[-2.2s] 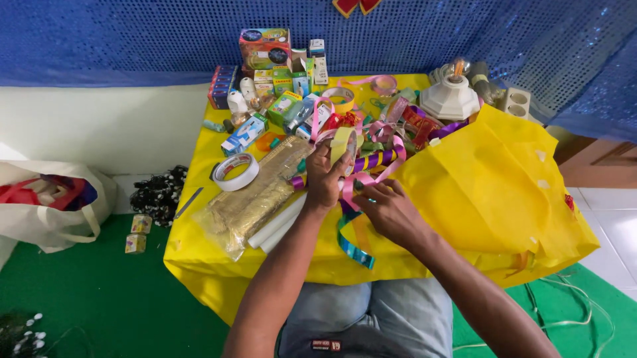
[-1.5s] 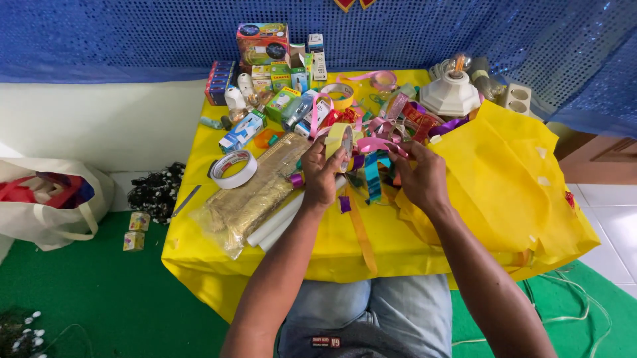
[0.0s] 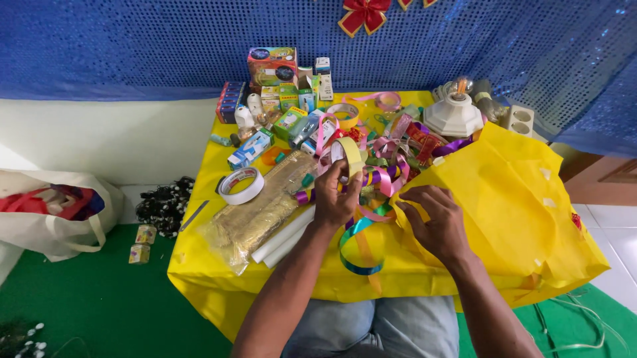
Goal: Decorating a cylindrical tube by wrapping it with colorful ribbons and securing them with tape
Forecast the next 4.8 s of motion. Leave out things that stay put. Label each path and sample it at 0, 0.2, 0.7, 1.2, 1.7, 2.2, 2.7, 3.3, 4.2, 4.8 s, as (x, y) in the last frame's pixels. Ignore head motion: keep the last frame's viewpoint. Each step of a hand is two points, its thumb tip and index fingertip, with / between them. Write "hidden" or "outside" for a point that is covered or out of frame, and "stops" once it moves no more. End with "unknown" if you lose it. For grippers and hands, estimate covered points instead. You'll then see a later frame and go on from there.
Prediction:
pale yellow tape roll: (346, 158) (352, 161) (376, 175) (390, 173) (381, 180) (387, 182) (382, 180) (373, 169) (370, 176) (372, 182)
thin metal cutter blade: (194, 215) (194, 215) (194, 215) (194, 215) (194, 215) (185, 213) (351, 173) (377, 171) (387, 182) (391, 191)
left hand: (359, 171)/(360, 172) (365, 175)/(360, 176) (378, 196)/(382, 184) (345, 185)/(350, 159) (193, 205)/(176, 201) (166, 215)/(166, 218) (336, 177)/(342, 177) (373, 173)/(372, 183) (361, 169)/(365, 170) (364, 175)/(365, 160)
right hand: (399, 202)/(401, 199) (408, 213)/(409, 209) (393, 204)/(395, 197) (390, 195)/(394, 198) (386, 200)/(388, 202) (389, 203)/(392, 205) (385, 194)/(384, 198) (381, 178)/(378, 181) (414, 174)/(409, 175) (401, 191)/(400, 186)

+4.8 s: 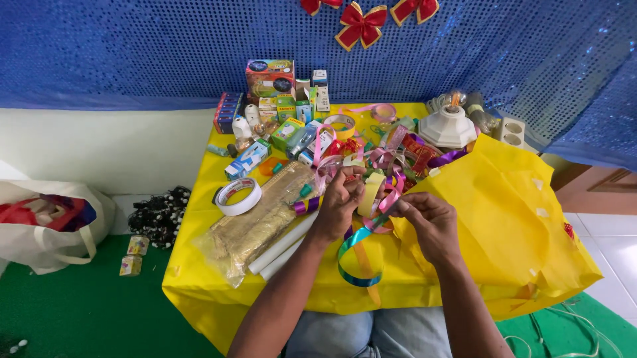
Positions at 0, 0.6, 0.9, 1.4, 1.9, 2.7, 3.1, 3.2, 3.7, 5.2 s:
pale yellow tape roll: (370, 195) (371, 189) (370, 190) (371, 183) (382, 184) (381, 188) (381, 188) (382, 189) (380, 186) (375, 181)
thin metal cutter blade: (390, 205) (381, 232) (376, 225) (396, 218) (387, 206) (387, 204) (386, 205) (386, 205) (385, 207) (402, 189)
left hand: (363, 188)/(363, 173) (377, 192)/(373, 172) (374, 190)/(371, 171) (373, 194)/(372, 166) (380, 206)/(383, 172) (379, 200)/(384, 178) (378, 199)/(382, 179) (377, 200)/(381, 179) (375, 197)/(378, 174) (374, 196)/(377, 178)
right hand: (399, 204)/(399, 199) (384, 230)/(388, 226) (381, 244)/(384, 221) (394, 228)/(394, 228) (390, 215)/(389, 203) (390, 211)/(383, 197) (391, 213)/(387, 194) (391, 214)/(391, 193) (392, 215)/(389, 214) (410, 204)/(404, 210)

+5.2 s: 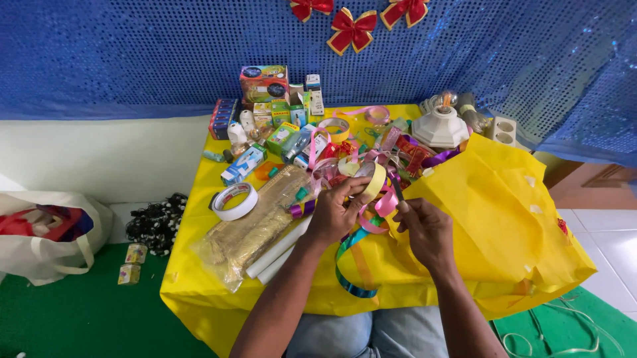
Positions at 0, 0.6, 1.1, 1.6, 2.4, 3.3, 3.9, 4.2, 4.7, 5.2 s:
pale yellow tape roll: (370, 183) (382, 212) (377, 220) stops
thin metal cutter blade: (397, 190) (398, 188) hidden hidden (187, 221) (191, 228) stops
purple and yellow striped tube: (309, 207) (309, 207) (309, 207) (309, 207) (309, 207) (309, 207) (309, 207) (350, 191) (349, 186) (364, 179)
small piece of tape: hidden hidden (386, 201) (380, 207) (395, 213) (384, 213) (389, 214) (391, 212) (382, 211) (384, 209)
left hand: (369, 198)/(372, 179) (390, 215)/(389, 214) (389, 202)/(388, 201) (376, 210)/(374, 200) (189, 225)/(178, 207) (263, 218)/(259, 202) (307, 218)/(309, 201) (305, 211)/(311, 195) (316, 197)/(298, 176) (338, 181)/(328, 166)
right hand: (405, 204)/(399, 210) (404, 205)/(402, 211) (386, 213)/(388, 210) (382, 211)/(382, 213) (395, 214)/(397, 215) (387, 216)/(389, 217) (395, 218)/(396, 215) (396, 218)/(396, 216) (389, 216)/(391, 216) (389, 214)/(389, 213)

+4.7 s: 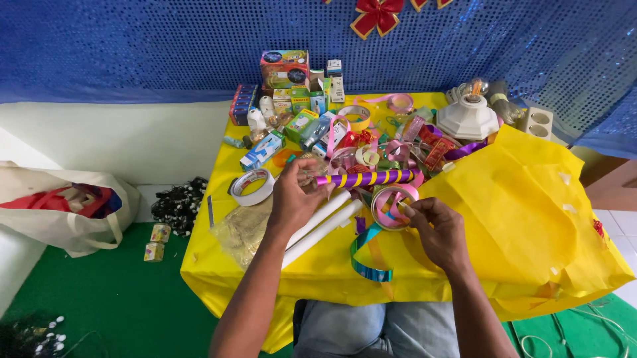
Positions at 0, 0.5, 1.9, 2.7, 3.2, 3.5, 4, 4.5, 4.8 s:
purple and yellow striped tube: (366, 178) (382, 172) (381, 176) (391, 177) (393, 180) (394, 181) (399, 182) (405, 182) (407, 182)
small piece of tape: (400, 205) (402, 203) (390, 166) (390, 171) (402, 169) (396, 178) (396, 182) (400, 187) (404, 190)
left hand: (332, 188)/(316, 166) (355, 172)/(346, 157) (386, 187)/(383, 173) (389, 185)/(390, 180) (383, 185)/(385, 183) (386, 186)/(386, 183) (389, 189)/(390, 186) (393, 191)/(392, 188) (396, 192)/(395, 187)
right hand: (407, 210)/(409, 210) (407, 208)/(407, 207) (397, 161)/(398, 164) (396, 171)/(400, 172) (406, 174)/(405, 175) (400, 185)/(401, 181) (401, 189)/(397, 184) (404, 194)/(397, 189) (411, 193)/(401, 190)

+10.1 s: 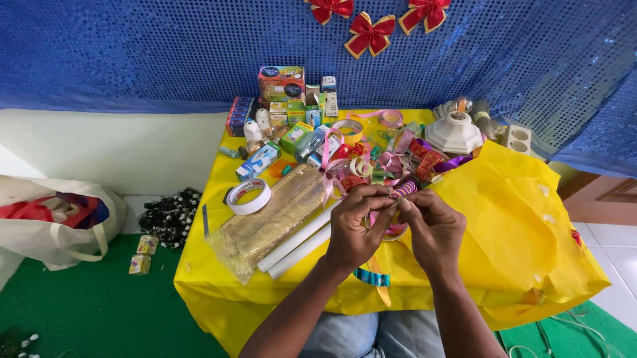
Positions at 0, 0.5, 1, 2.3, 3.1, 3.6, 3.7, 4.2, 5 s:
purple and yellow striped tube: (404, 188) (404, 187) (405, 187) (404, 191) (403, 189) (404, 188) (404, 189) (403, 187) (388, 186)
left hand: (394, 205)/(394, 201) (396, 207)/(395, 202) (394, 207)/(395, 203) (392, 206)/(394, 202) (389, 205)/(392, 202) (394, 208)/(395, 205) (395, 209)/(395, 205) (395, 209)/(394, 205) (370, 188)/(367, 187)

